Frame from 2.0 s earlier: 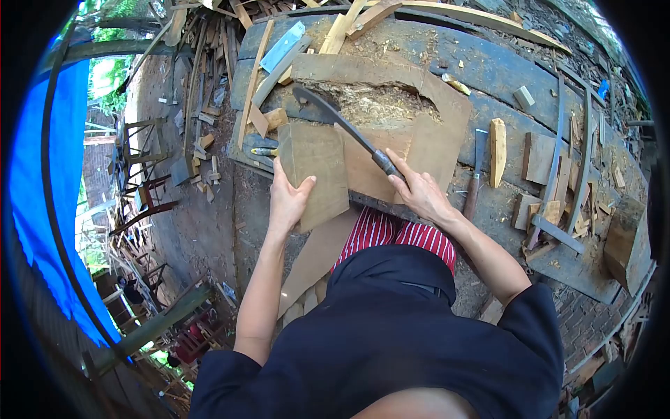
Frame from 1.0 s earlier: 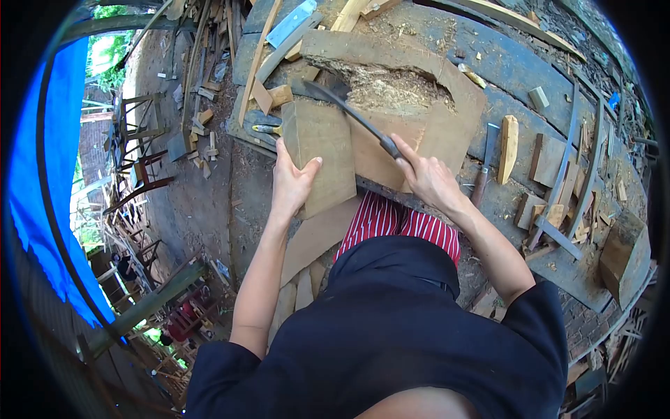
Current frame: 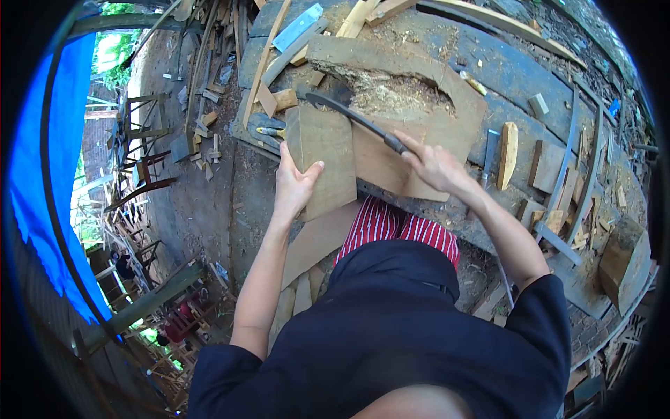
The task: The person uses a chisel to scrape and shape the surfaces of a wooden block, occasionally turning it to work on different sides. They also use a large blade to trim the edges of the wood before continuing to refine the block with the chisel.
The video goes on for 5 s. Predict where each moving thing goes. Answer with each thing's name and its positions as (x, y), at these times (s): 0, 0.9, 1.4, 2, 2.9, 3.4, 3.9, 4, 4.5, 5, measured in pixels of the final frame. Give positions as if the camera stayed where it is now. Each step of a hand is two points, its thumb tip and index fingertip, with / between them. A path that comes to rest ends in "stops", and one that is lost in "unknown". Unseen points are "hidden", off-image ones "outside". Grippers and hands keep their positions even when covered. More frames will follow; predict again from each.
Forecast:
square wooden block: (321, 159) (307, 170) (308, 170) (317, 164) (335, 156) (336, 159) (337, 162) (337, 161) (338, 165) (338, 167)
large curved machete blade: (368, 126) (402, 125) (358, 133) (353, 123) (360, 119) (356, 119) (361, 123) (345, 105) (345, 102) (340, 102)
left hand: (317, 164)/(296, 139) (296, 180)/(282, 151) (300, 179)/(287, 147) (317, 172)/(297, 136) (339, 165)/(309, 134) (343, 168)/(310, 135) (343, 169)/(309, 136) (345, 170)/(309, 137) (344, 170)/(312, 138) (342, 173)/(307, 144)
right hand: (406, 154)/(399, 133) (431, 177)/(430, 154) (393, 185)/(395, 156) (386, 173)/(388, 143) (398, 156)/(391, 130) (401, 154)/(391, 127) (399, 158)/(392, 131) (393, 158)/(387, 128) (393, 155)/(386, 121) (394, 159)/(385, 126)

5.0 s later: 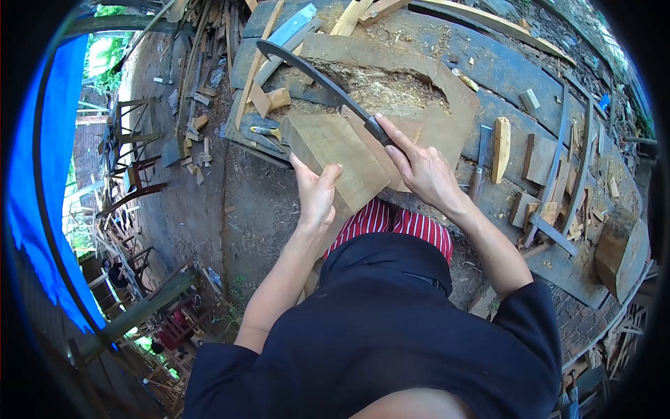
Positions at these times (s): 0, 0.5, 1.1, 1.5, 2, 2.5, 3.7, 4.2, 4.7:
square wooden block: (336, 161) (329, 173) (326, 176) (327, 176) (349, 176) (339, 169) (346, 168) (352, 145) (353, 147)
large curved machete blade: (340, 94) (367, 123) (411, 105) (478, 98) (471, 117) (472, 112) (468, 123) stops
wide chisel with wooden handle: (479, 166) (479, 166) (479, 166) (479, 166) (479, 166) (479, 166) (479, 166) (481, 160) (421, 132)
left hand: (341, 167)/(305, 139) (318, 184)/(293, 162) (314, 194)/(300, 174) (318, 198)/(301, 172) (339, 202)/(320, 169) (330, 184)/(309, 157) (323, 166)/(321, 166) (330, 143)/(314, 146) (342, 106)/(336, 100)
right hand: (394, 151)/(383, 119) (404, 158)/(396, 135) (427, 157)/(438, 130) (472, 143)/(487, 131) (464, 150)/(477, 142) (458, 145)/(466, 131) (435, 155)/(434, 141) (474, 174)/(486, 167) (425, 158)/(434, 129)

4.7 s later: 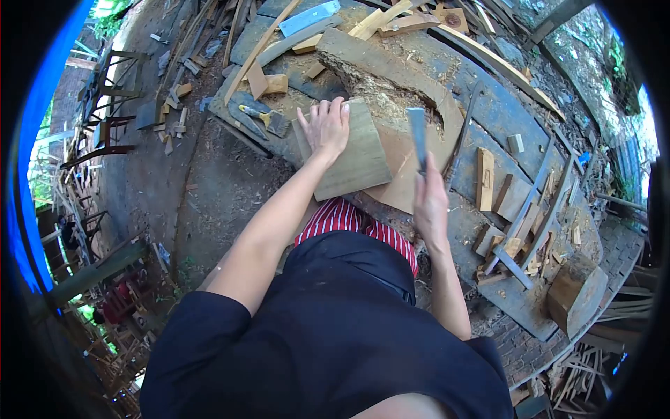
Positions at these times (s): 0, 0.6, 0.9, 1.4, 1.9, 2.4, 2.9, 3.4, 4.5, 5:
square wooden block: (345, 150) (340, 149) (339, 151) (341, 148) (341, 151) (347, 146) (366, 141) (366, 147) (372, 144) (373, 144)
wide chisel with wooden handle: (421, 152) (377, 130) (369, 114) (371, 120) (373, 128) (368, 123) (367, 110) (356, 118) (333, 133) (336, 135)
left hand: (346, 108)/(340, 100) (348, 106)/(344, 99) (347, 108)/(345, 102) (349, 108)/(345, 102) (348, 107)/(346, 99) (348, 105)/(346, 98) (348, 127)/(327, 103) (341, 158)/(318, 149) (348, 160)/(334, 129) (346, 161)/(334, 130)
right hand: (418, 176)/(433, 152) (382, 161)/(381, 134) (377, 144)/(373, 116) (380, 146)/(376, 124) (378, 155)/(377, 132) (372, 155)/(372, 127) (369, 135)/(370, 111) (356, 147)/(354, 119) (332, 159)/(325, 126) (333, 163)/(328, 131)

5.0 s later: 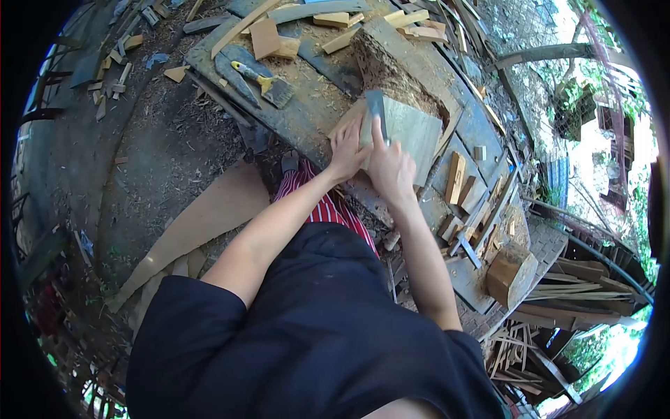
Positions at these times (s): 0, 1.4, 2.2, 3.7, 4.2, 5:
wide chisel with wooden handle: (379, 123) (383, 132) (380, 126) (386, 122) (386, 108) (381, 115)
left hand: (371, 149)/(359, 115) (375, 140)/(358, 111) stops
right hand: (375, 150)/(378, 118) (382, 166)/(382, 133) (381, 151)/(375, 121) (387, 150)/(384, 120) (384, 134)/(382, 106) (380, 141)/(377, 111)

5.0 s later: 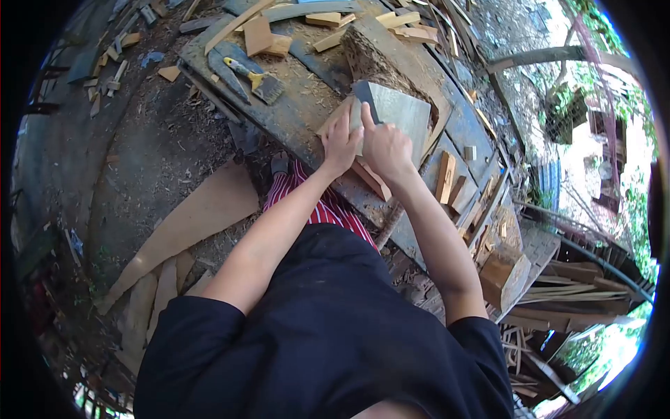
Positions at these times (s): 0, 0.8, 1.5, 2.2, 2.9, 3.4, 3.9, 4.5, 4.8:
wide chisel with wooden handle: (368, 108) (371, 117) (363, 103) (367, 101) (366, 104) (367, 100) (364, 98) (369, 88) (369, 87)
right hand: (367, 134)/(365, 104) (369, 135)/(369, 107) (366, 129)/(364, 101) (366, 122)/(364, 94) (365, 133)/(368, 105) (367, 126)/(367, 98) (361, 124)/(363, 98) (363, 112)/(369, 84) (365, 114)/(371, 85)

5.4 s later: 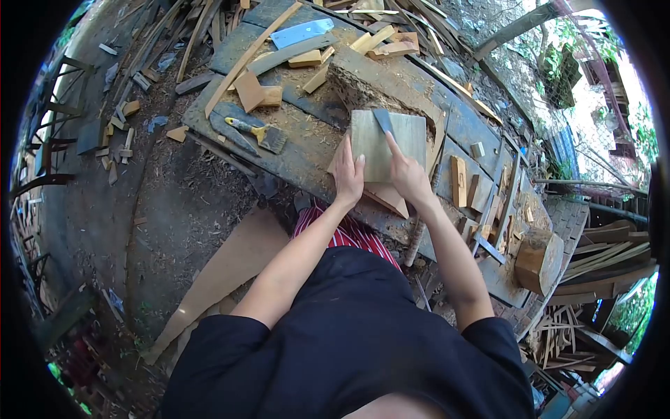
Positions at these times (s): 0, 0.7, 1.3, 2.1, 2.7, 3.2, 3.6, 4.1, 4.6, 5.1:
wide chisel with wooden handle: (388, 133) (403, 151) (392, 149) (380, 143) (372, 145) (364, 127) (366, 131) (391, 143) (388, 127) (384, 147)
left hand: (361, 156)/(344, 135) (366, 145)/(352, 114) (370, 161)/(342, 138) (366, 161)/(346, 137) (365, 159)/(346, 137) (362, 153)/(346, 132) (362, 156)/(347, 135) (364, 156)/(344, 133) (361, 135)/(344, 115) (359, 136)/(342, 117)
right hand: (393, 161)/(390, 134) (400, 177)/(406, 152) (397, 183)/(394, 151) (385, 170)/(376, 143) (375, 171)/(367, 143) (368, 150)/(363, 124) (373, 159)/(365, 132) (400, 173)/(392, 145) (395, 158)/(391, 128) (390, 173)/(385, 142)

